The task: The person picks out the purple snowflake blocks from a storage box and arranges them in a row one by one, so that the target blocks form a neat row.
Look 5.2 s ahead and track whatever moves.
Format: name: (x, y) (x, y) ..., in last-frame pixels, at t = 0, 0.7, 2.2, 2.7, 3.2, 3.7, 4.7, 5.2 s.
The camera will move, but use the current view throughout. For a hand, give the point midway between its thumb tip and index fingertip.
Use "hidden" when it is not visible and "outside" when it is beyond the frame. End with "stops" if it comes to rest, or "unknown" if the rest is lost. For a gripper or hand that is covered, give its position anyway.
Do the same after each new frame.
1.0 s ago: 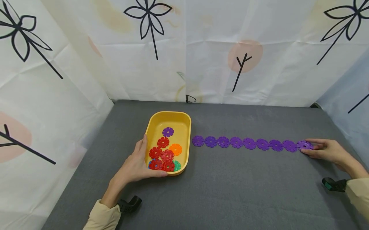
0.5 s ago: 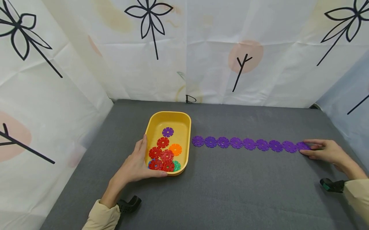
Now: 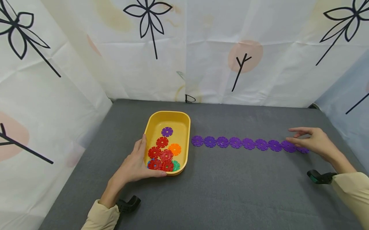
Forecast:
right hand: (289, 135) (252, 124) (166, 123) (162, 126) (162, 136) (164, 137) (169, 138) (165, 138)

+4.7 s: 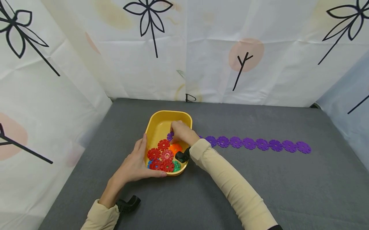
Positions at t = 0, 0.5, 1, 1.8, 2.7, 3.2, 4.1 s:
purple snowflake block: (170, 137) (169, 136) (168, 131) (176, 130) (221, 137) (261, 138) (319, 145)
right hand: (169, 138) (166, 138) (163, 132) (171, 131) (218, 138) (257, 138) (318, 144)

